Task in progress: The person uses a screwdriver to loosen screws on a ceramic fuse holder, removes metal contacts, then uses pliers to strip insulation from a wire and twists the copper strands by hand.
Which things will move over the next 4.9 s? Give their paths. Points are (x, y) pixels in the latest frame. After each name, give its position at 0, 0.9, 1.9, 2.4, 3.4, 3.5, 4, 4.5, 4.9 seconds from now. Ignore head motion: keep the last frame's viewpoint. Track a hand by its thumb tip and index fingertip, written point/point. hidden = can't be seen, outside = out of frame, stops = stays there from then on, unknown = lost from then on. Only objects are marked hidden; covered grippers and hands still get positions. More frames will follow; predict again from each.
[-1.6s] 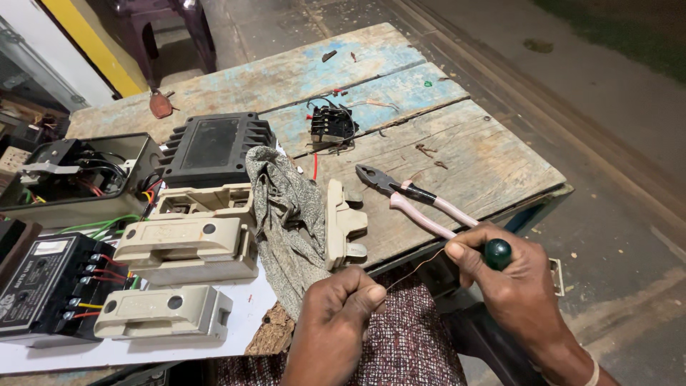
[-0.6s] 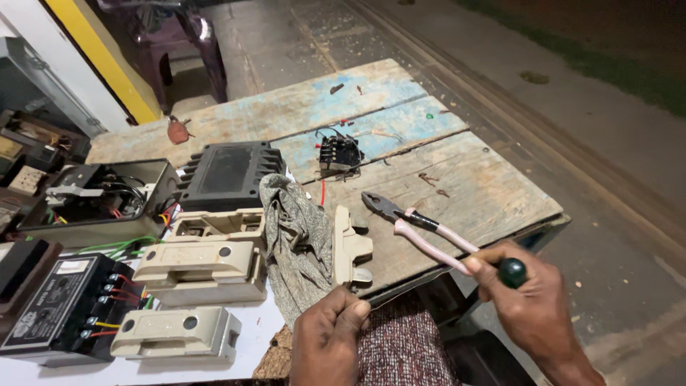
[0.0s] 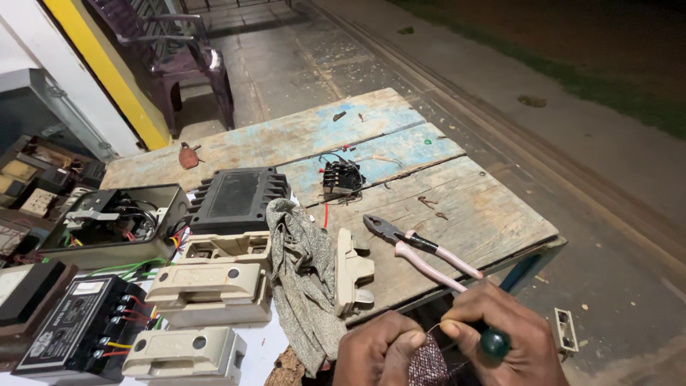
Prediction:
green-handled screwdriver: (493, 345) (496, 293) (501, 278) (501, 271) (430, 217) stops
thin twisted copper wire: (433, 327) (424, 319) (417, 313) (410, 307) hidden hidden (373, 312) hidden hidden
left hand: (416, 335)/(414, 343) (392, 339)/(392, 360) (374, 341)/(372, 360) (354, 342)/(354, 352) (345, 324)/(346, 336) (346, 327)/(347, 329) (332, 317)/(333, 324) (310, 230)/(307, 237) (325, 242)/(324, 246)
right hand: (447, 322)/(455, 325) (451, 286)/(455, 310) (460, 268)/(466, 298) (457, 262)/(470, 297) (403, 237)/(394, 222) (383, 317)/(375, 278) (409, 306)/(408, 326) (417, 170)/(416, 185) (385, 148)/(388, 142)

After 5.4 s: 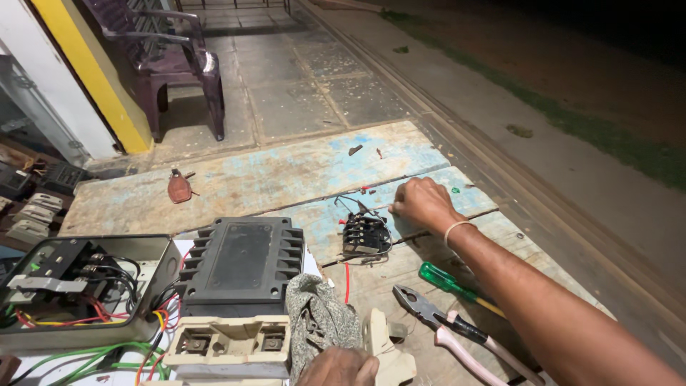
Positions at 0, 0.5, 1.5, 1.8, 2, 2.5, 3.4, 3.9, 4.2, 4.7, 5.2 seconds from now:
thin twisted copper wire: hidden hidden (395, 228) (399, 228) (399, 229) (392, 242) stops
bundle of copper strands: (386, 208) (401, 207) (435, 204) (459, 208) (466, 223) (448, 250) (418, 306) (418, 319) (415, 318) (418, 325) (415, 325)
left hand: (372, 362)/(364, 362) (375, 363)/(363, 361) (390, 268)/(384, 269) (401, 263)/(400, 256) (399, 277)/(392, 255) (427, 279)/(434, 282) (398, 276)/(412, 276) (383, 269)/(400, 269) (375, 269)/(395, 266) (381, 274)/(398, 272) (381, 275)/(399, 274)
right hand: (389, 209)/(399, 204) (396, 202)/(397, 202) (453, 216)/(452, 223) (481, 227)/(476, 231) (489, 239)/(483, 244) (476, 268)/(463, 270) (429, 287)/(415, 277) (482, 251)/(462, 257) (446, 286)/(431, 288) (442, 284)/(425, 288) (419, 305)/(409, 312)

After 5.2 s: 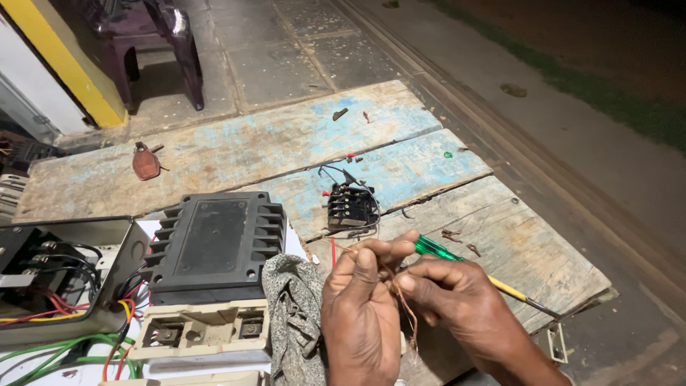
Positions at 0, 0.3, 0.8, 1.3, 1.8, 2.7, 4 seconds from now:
bundle of copper strands: (403, 300) (444, 283) (444, 294) (444, 305) (432, 324) (434, 339) hidden
left hand: (362, 252)/(383, 249) (337, 252)/(356, 250) (321, 251)/(344, 253) (426, 302)/(423, 293) (423, 308)/(428, 315) (426, 313)/(435, 320) (451, 334)/(449, 333)
right hand: (407, 281)/(397, 287) (449, 256)/(437, 270) (450, 332)/(453, 356) (469, 290)/(453, 306) (448, 335)/(438, 344) (450, 334)/(452, 372) (468, 339)/(460, 314)

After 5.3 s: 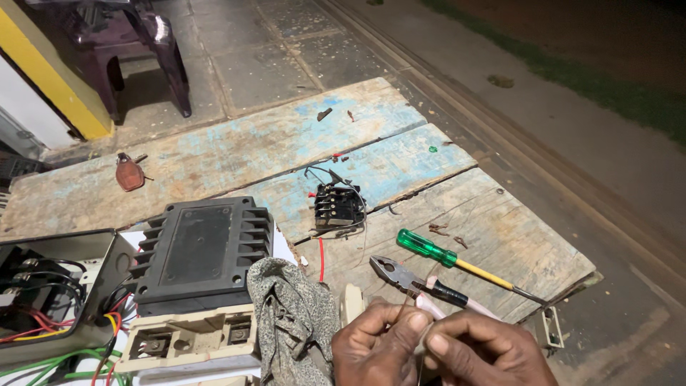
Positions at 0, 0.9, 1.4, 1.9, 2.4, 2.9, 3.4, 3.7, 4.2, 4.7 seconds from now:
bundle of copper strands: (417, 345) (437, 293) (424, 322) (425, 325) (430, 335) (434, 347) (451, 375) (456, 372) (419, 342) (422, 347)
left hand: (416, 319)/(423, 323) (418, 320)/(423, 318) (412, 319)/(417, 319) (414, 323)/(422, 324) (416, 326)/(418, 320) (370, 301)/(379, 306) (409, 329)/(414, 327) (413, 332)/(416, 331) (412, 333)/(418, 325) (416, 338)/(418, 332)
right hand: (437, 340)/(434, 338) (459, 297)/(451, 301) (440, 318)/(431, 323) (439, 315)/(433, 320) (438, 325)/(437, 333) (444, 333)/(447, 339) (429, 335)/(432, 341) (431, 336)/(435, 348) (431, 340)/(434, 349) (432, 345)/(432, 350)

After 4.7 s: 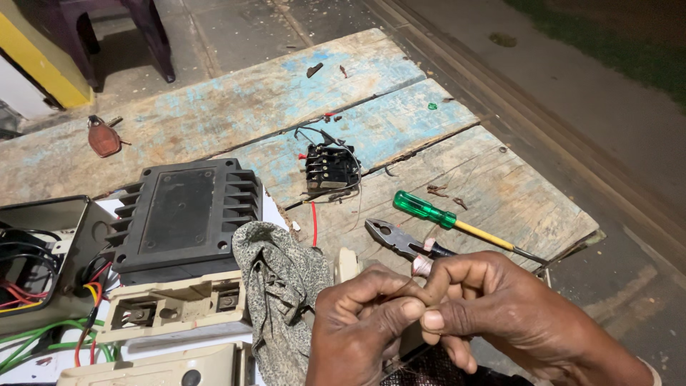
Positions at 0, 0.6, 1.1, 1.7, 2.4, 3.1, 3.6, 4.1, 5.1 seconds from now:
bundle of copper strands: (424, 311) (428, 332) (434, 362) outside (433, 215) (427, 86) (427, 86) hidden hidden
few fine copper strands: hidden (381, 258) (309, 259) (360, 290) hidden hidden (276, 210) (371, 385) outside
left hand: (415, 302)/(417, 296) (386, 282)/(384, 287) (300, 270)/(308, 274) (357, 305)/(372, 310) (346, 306)/(346, 307) (353, 276)/(363, 282) (276, 223)/(304, 227) (357, 368)/(368, 369) outside
right hand: (432, 309)/(432, 315) (436, 331)/(425, 336) (504, 331)/(498, 329) (435, 385)/(416, 335) (430, 149)/(425, 136) (408, 221)/(392, 210) (432, 314)/(414, 275) outside/(576, 334) outside

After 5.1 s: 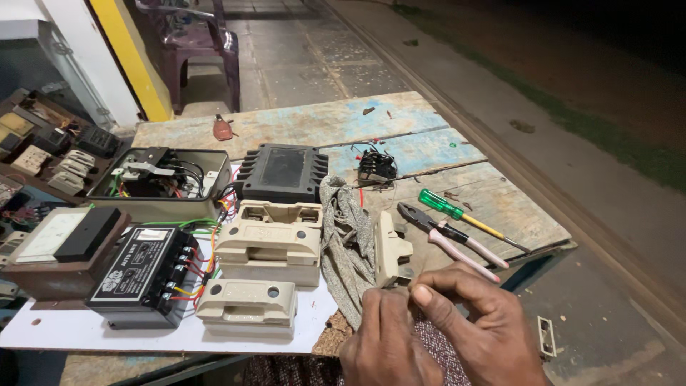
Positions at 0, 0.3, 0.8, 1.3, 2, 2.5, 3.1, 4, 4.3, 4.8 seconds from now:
few fine copper strands: (411, 292) (418, 297) (421, 297) (424, 297) (428, 298) (421, 300) (422, 303) (424, 289) (421, 295) (436, 304)
left hand: (405, 309)/(406, 297) (411, 314)/(415, 305) (419, 309)/(418, 313) (420, 312)/(421, 315) (425, 320)/(430, 326) (416, 316)/(417, 316) (420, 316)/(419, 318) (417, 315)/(422, 325) (419, 316)/(422, 327) (430, 329)/(431, 336)
right hand: (422, 300)/(418, 290) (433, 294)/(419, 292) (438, 293)/(427, 293) (444, 294)/(434, 295) (454, 294)/(443, 303) (445, 294)/(429, 290) (442, 293)/(429, 297) (434, 297)/(423, 300) (434, 295)/(425, 300) (454, 283)/(443, 287)

